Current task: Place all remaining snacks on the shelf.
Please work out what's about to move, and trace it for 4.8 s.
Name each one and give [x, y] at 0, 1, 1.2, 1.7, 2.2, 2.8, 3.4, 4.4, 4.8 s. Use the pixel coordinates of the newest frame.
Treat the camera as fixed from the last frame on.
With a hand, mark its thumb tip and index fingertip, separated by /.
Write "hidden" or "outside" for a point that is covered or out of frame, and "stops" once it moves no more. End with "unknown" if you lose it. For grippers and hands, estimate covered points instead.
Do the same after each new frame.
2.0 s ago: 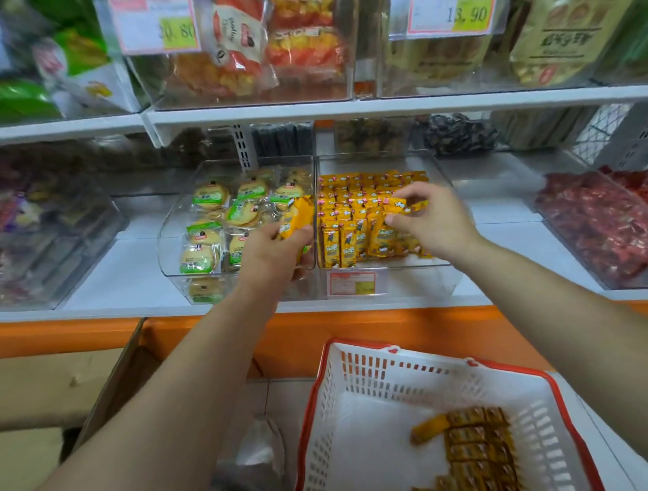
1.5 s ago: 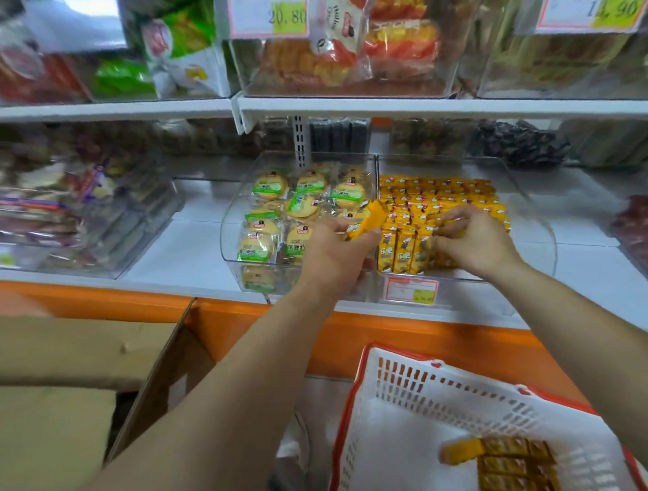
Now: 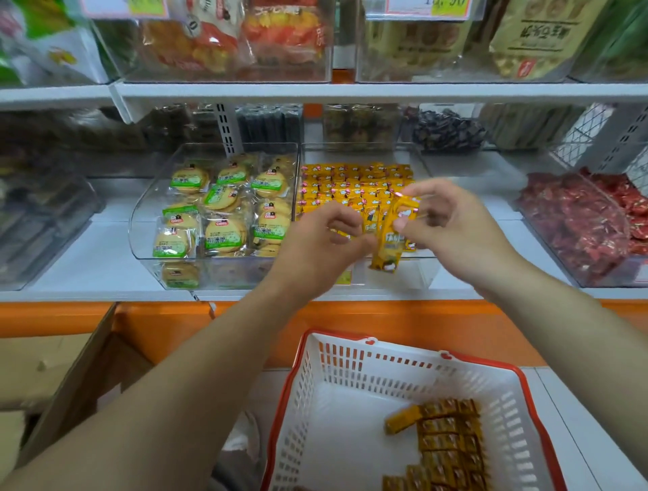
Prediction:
yellow snack packet: [393, 233] [358, 235] stops
yellow snack packet: hidden hidden hidden hidden [408, 485] [394, 487] outside [383, 488] [383, 481]
yellow snack packet: hidden hidden hidden hidden hidden outside outside [364, 476] [365, 475]
left hand: [372, 238]/[360, 224] [315, 253]/[293, 245] [314, 253]/[294, 245] [394, 369]/[384, 348] outside/[372, 471] outside outside outside/[363, 471] outside/[358, 473]
right hand: [391, 220]/[400, 194] [359, 231]/[358, 216] [356, 228]/[356, 207] [429, 354]/[430, 347] [409, 460]/[408, 446] outside/[395, 472] outside/[398, 474] outside/[391, 468] outside/[392, 464]

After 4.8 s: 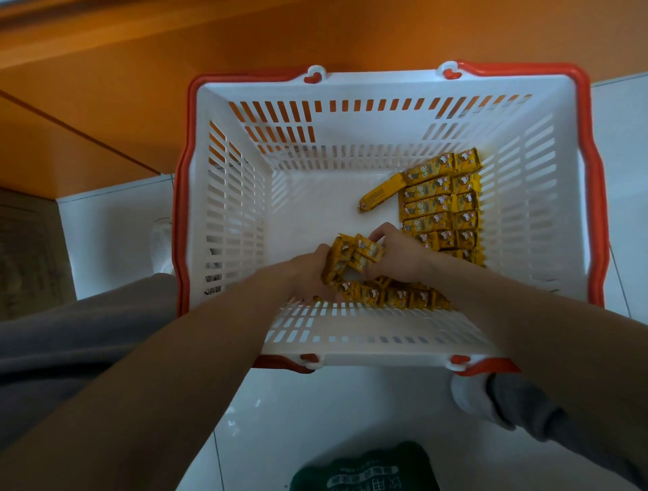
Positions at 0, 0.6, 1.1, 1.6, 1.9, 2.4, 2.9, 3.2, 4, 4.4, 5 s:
yellow snack packet: [371, 249] [368, 225] [399, 142] hidden hidden hidden hidden hidden hidden hidden hidden
yellow snack packet: [358, 260] [353, 233] [368, 153] hidden hidden hidden hidden hidden hidden hidden hidden
yellow snack packet: hidden [337, 258] [338, 187] hidden hidden hidden hidden hidden hidden hidden hidden
yellow snack packet: [338, 257] [315, 215] [301, 118] hidden hidden hidden hidden hidden hidden hidden hidden
left hand: [344, 300]/[332, 256] [342, 223]/[334, 230] [339, 124]/[337, 136] unknown
right hand: [357, 277]/[369, 241] [345, 244]/[350, 235] [345, 181]/[344, 161] unknown

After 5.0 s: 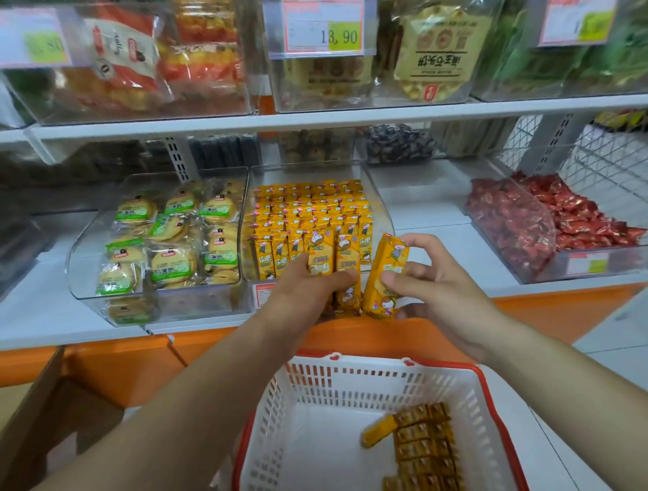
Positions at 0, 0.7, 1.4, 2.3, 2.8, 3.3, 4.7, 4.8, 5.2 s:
yellow snack packet: [385, 275] [347, 235] hidden hidden hidden hidden hidden hidden hidden
yellow snack packet: [347, 273] [282, 263] [327, 266] [381, 298] [367, 232] [363, 245] hidden hidden hidden
yellow snack packet: [321, 261] [255, 245] [302, 262] [340, 268] [291, 253] [288, 250] [371, 246] [377, 235] [361, 240]
left hand: [358, 270]/[344, 260] [287, 252]/[278, 242] [331, 278]/[325, 257] [365, 276]/[363, 266] [312, 253]/[300, 249] [307, 252]/[298, 246] [347, 242]/[342, 236] [332, 227]/[332, 219] [349, 247]/[344, 219]
right hand: [381, 276]/[390, 242] [349, 238]/[342, 221] [371, 275]/[360, 256] [371, 307]/[375, 245] [363, 229]/[366, 200] [367, 238]/[358, 222] [376, 241]/[373, 216] [380, 236]/[381, 211] [363, 236]/[356, 216]

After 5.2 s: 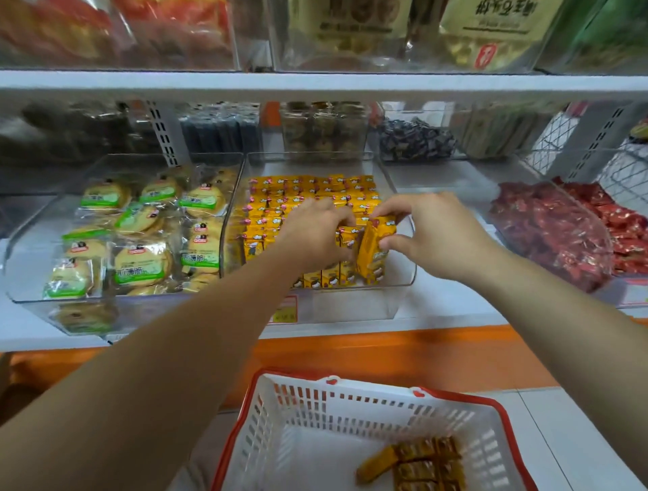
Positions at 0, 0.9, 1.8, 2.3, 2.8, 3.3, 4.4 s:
yellow snack packet: hidden hidden [413, 446] [410, 455] [410, 460] [412, 449] [433, 341]
yellow snack packet: hidden hidden [412, 469] [412, 474] [408, 480] [415, 473] [409, 363]
yellow snack packet: hidden hidden hidden hidden hidden outside [372, 351]
yellow snack packet: [377, 465] [377, 465] [381, 458] [384, 468] outside [378, 489] [335, 334]
left hand: [357, 254]/[353, 220] [345, 238]/[335, 210] [381, 483]/[366, 452] [389, 480]/[380, 471] outside outside [410, 360]/[377, 318]
right hand: [376, 243]/[369, 217] [358, 245]/[355, 216] [419, 465]/[414, 436] [421, 483]/[423, 445] [412, 464]/[418, 448] [424, 463]/[418, 447] [414, 388]/[420, 333]

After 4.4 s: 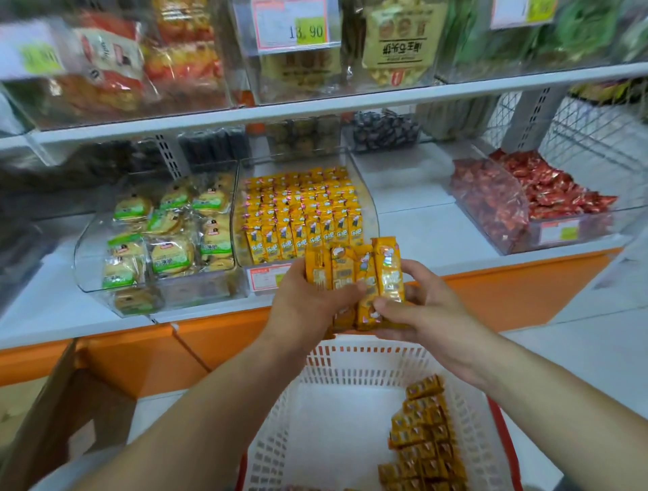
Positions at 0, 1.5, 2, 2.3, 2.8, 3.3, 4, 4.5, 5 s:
yellow snack packet: [389, 277] [347, 244] [347, 244] [347, 244] [347, 244] hidden hidden hidden hidden
yellow snack packet: [367, 286] [317, 247] [358, 261] [354, 205] [342, 232] [342, 238] hidden hidden hidden
yellow snack packet: [343, 283] [294, 247] [316, 259] [291, 248] [288, 245] [320, 253] [361, 239] [348, 252] [326, 234]
yellow snack packet: [318, 276] [267, 242] [291, 250] [262, 241] [257, 236] [291, 249] [304, 254] [280, 248] [252, 244]
left hand: [367, 284]/[346, 264] [313, 242]/[298, 229] [333, 257]/[319, 244] [298, 240]/[290, 238] [294, 234]/[286, 227] [320, 258]/[319, 240] [327, 251]/[328, 243] [310, 247]/[302, 243] [276, 237]/[274, 238]
right hand: [371, 301]/[374, 269] [347, 242]/[343, 230] [356, 250]/[359, 226] [357, 207]/[362, 185] [343, 231]/[339, 213] [342, 247]/[342, 235] [366, 237]/[389, 233] [344, 247]/[349, 217] [327, 232]/[325, 214]

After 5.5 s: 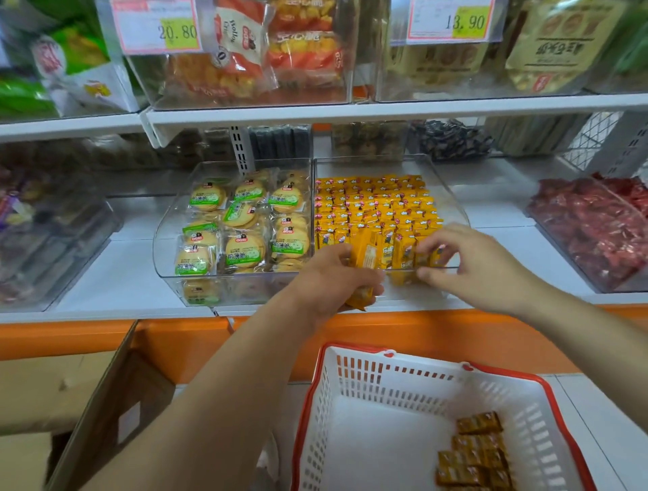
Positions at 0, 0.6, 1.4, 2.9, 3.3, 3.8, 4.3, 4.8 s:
yellow snack packet: [364, 265] [436, 279] [417, 274] hidden hidden hidden hidden hidden
bunch of yellow snack packets: hidden hidden hidden outside outside outside outside [426, 488]
pair of yellow snack packets: hidden hidden hidden [472, 468] [472, 468] [452, 467] [448, 469] [465, 432]
left hand: [384, 274]/[377, 264] [453, 302]/[439, 282] [420, 278]/[426, 259] [391, 318]/[379, 292] [417, 467]/[402, 446] outside outside outside/[418, 482]
right hand: [419, 275]/[418, 255] [449, 261]/[441, 275] [439, 256]/[436, 223] [447, 339]/[448, 331] [474, 433]/[472, 428] [459, 484]/[458, 454] [453, 487]/[450, 450] [467, 449]/[470, 421]

